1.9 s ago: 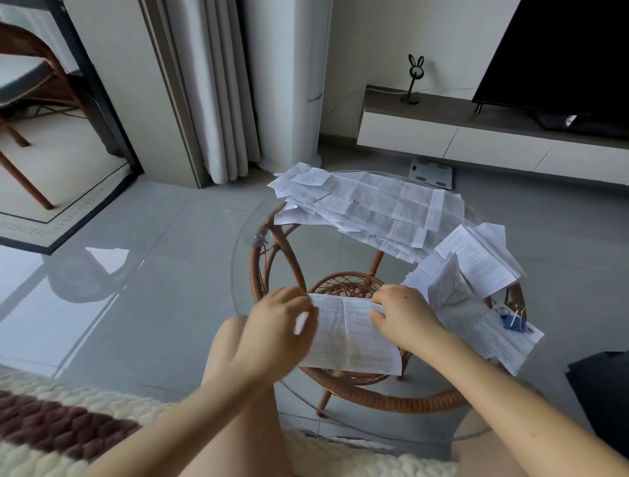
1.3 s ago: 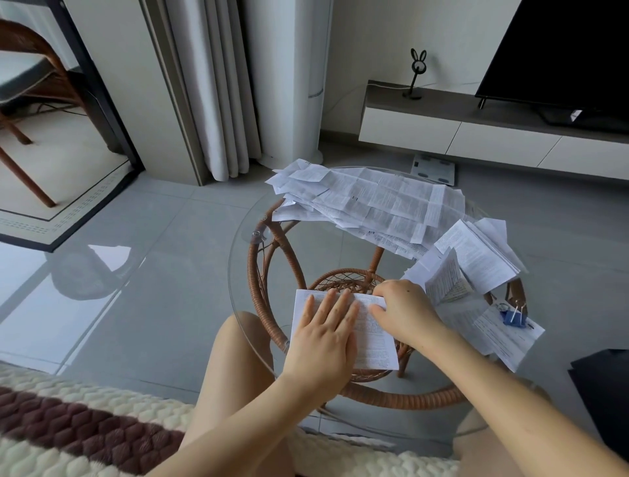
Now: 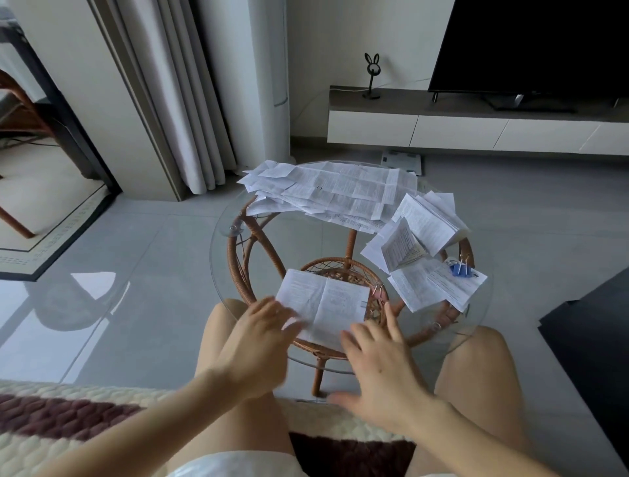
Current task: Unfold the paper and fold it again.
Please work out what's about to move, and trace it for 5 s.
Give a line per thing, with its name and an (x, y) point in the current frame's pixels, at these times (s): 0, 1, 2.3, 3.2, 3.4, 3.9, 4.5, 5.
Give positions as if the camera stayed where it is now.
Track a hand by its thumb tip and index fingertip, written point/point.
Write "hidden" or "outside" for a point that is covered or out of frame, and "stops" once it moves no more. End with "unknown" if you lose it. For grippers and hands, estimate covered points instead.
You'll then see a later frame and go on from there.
white printed paper leaflet: (322, 309) (333, 279) (328, 307) (330, 312) (330, 312) (328, 313) (330, 314) (323, 322)
left hand: (276, 353)/(304, 329) (309, 278)/(302, 288) (292, 312)/(285, 332) (297, 326)/(319, 304) (294, 320)/(321, 290) (300, 331)/(315, 305) (291, 322)/(320, 302) (306, 294)/(319, 293)
right hand: (328, 395)/(352, 346) (400, 276)/(390, 234) (346, 313)/(367, 328) (352, 314)/(360, 322) (353, 313)/(360, 321) (344, 318)/(355, 294) (362, 333)/(344, 301) (347, 348)/(347, 328)

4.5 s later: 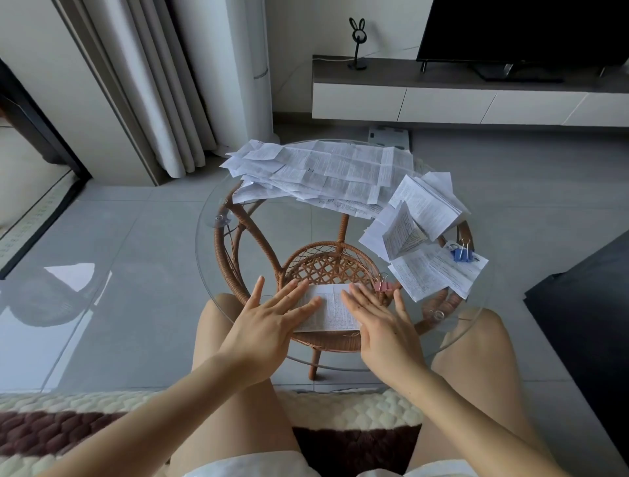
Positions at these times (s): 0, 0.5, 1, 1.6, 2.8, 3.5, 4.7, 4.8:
white printed paper leaflet: (329, 308) (323, 317) (327, 312) (427, 199) (411, 218) (431, 213) (420, 215) (420, 215)
blue binder clip: (462, 255) (462, 255) (462, 255) (462, 255) (462, 255) (463, 255) (431, 208) (431, 208)
left hand: (289, 319)/(319, 296) (303, 288)/(317, 287) (326, 222)/(340, 221) (396, 209)/(382, 206) (379, 240)/(371, 221) (423, 220)/(421, 210) (350, 173)/(352, 174) (333, 178)/(335, 177)
right hand: (364, 325)/(343, 293) (349, 343)/(348, 321) (352, 312)/(363, 321) (447, 198)/(459, 216) (429, 217)/(444, 212) (453, 250)/(459, 249) (420, 169)/(425, 174) (401, 168)/(409, 167)

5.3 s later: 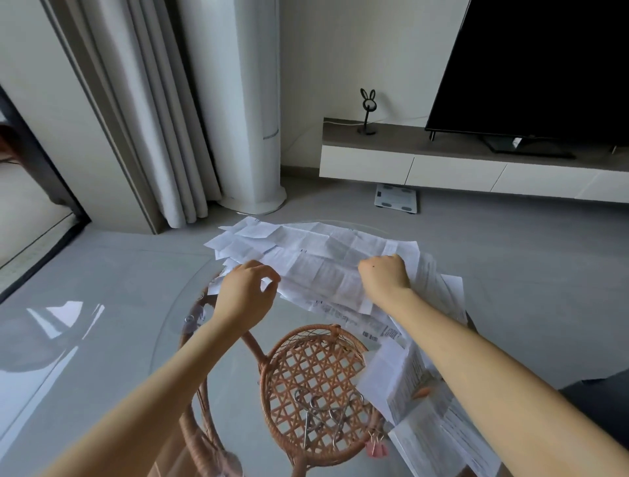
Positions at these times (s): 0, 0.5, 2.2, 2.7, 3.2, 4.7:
long white printed paper leaflet: (319, 260) (308, 214) (291, 462) (280, 426) (272, 414) (286, 422)
left hand: (273, 277)/(279, 274) (231, 246)/(217, 224) outside/(233, 458) (219, 451)/(238, 402) (179, 412)/(201, 391) (274, 400)/(271, 350)
right hand: (381, 269)/(368, 277) (346, 203)/(351, 215) unknown

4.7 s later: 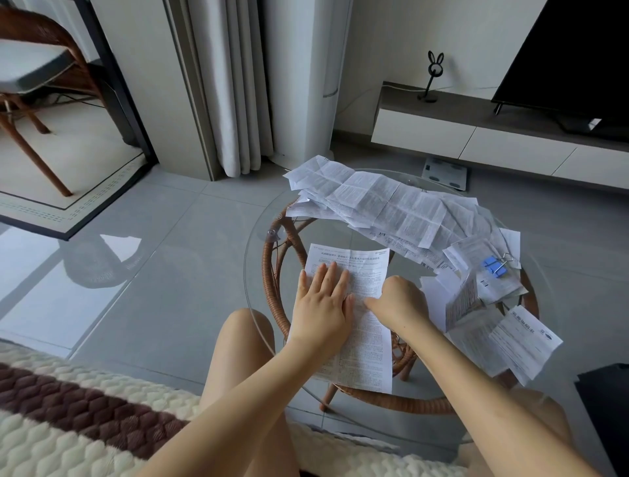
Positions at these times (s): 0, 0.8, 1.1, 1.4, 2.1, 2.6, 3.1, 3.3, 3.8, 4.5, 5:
long white printed paper leaflet: (352, 320) (354, 318) (356, 318) (357, 318) (352, 312) (345, 305) (348, 331) (356, 347) (360, 342) (362, 332) (361, 331)
left hand: (352, 293)/(344, 263) (353, 290)/(347, 260) (353, 291)/(347, 261) (353, 291)/(347, 261) (351, 290)/(353, 263) (346, 360)/(356, 324) (320, 403)/(350, 369) (331, 402)/(352, 382) (318, 355)/(323, 359) (354, 336)/(357, 316) (356, 329)/(361, 300)
right hand: (366, 294)/(381, 298) (375, 292)/(386, 299) (374, 290)/(386, 297) (373, 290)/(385, 299) (356, 359)/(362, 341) (356, 362)/(364, 346) (348, 416)/(362, 373) (375, 435)/(369, 399) (399, 350)/(412, 380) (386, 317)/(388, 324) (380, 312)/(379, 300)

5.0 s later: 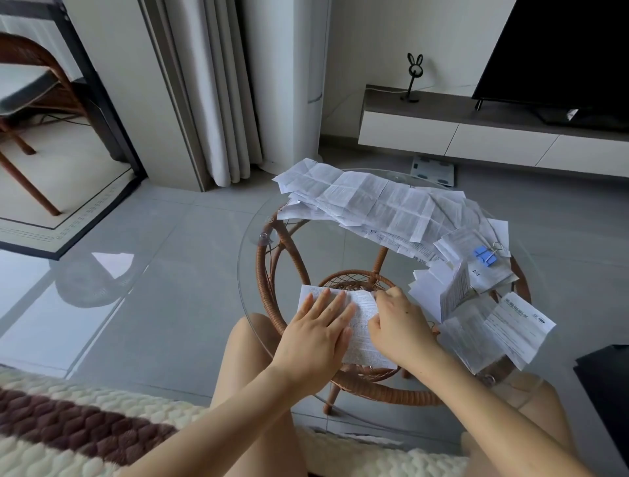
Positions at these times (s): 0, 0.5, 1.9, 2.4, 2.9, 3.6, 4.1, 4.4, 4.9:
long white printed paper leaflet: (356, 327) (357, 327) (344, 325) (349, 344) (354, 362) (354, 352) (349, 349) stops
left hand: (350, 324)/(354, 296) (351, 327)/(355, 295) (312, 341)/(330, 314) (349, 407)/(354, 378) (334, 382)/(324, 384) (323, 359)/(315, 354) (313, 351)/(321, 337) (313, 354)/(323, 339) (318, 347)/(324, 336)
right hand: (374, 307)/(372, 295) (373, 306)/(377, 300) (364, 344)/(362, 308) (331, 432)/(373, 382) (372, 424)/(369, 385) (374, 363)/(398, 367) (374, 360)/(388, 363) stops

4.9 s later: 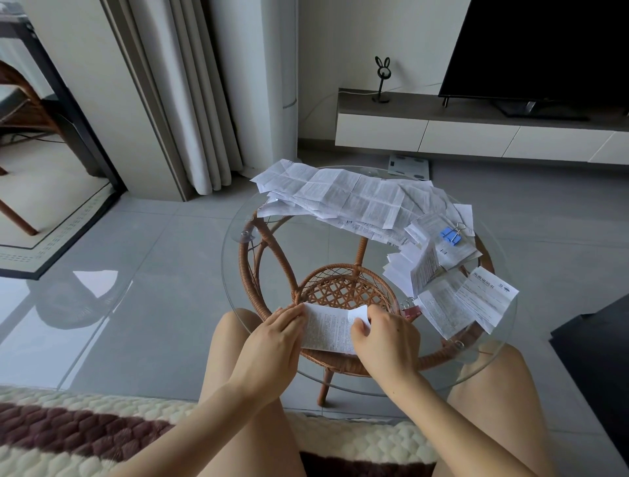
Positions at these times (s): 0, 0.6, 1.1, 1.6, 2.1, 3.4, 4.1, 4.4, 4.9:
long white printed paper leaflet: (330, 329) (333, 330) (332, 325) (337, 332) (332, 335) (447, 194) (440, 230) (441, 237) (436, 235)
blue binder clip: (450, 235) (450, 235) (450, 235) (450, 235) (450, 235) (450, 235) (465, 233) (464, 219) (448, 236)
left hand: (300, 328)/(307, 320) (291, 352)/(306, 323) (316, 340)/(309, 311) (303, 324)/(312, 312) (306, 323)/(322, 300) (428, 196)/(430, 192) (417, 232)/(404, 226) (417, 237)/(405, 232) (385, 211)/(386, 208)
right hand: (356, 337)/(367, 336) (353, 339)/(365, 337) (326, 343)/(354, 305) (362, 362)/(370, 320) (369, 327)/(361, 299) (466, 222)/(473, 227) (477, 232)/(469, 242) (482, 212)/(477, 219) (458, 211)/(459, 224)

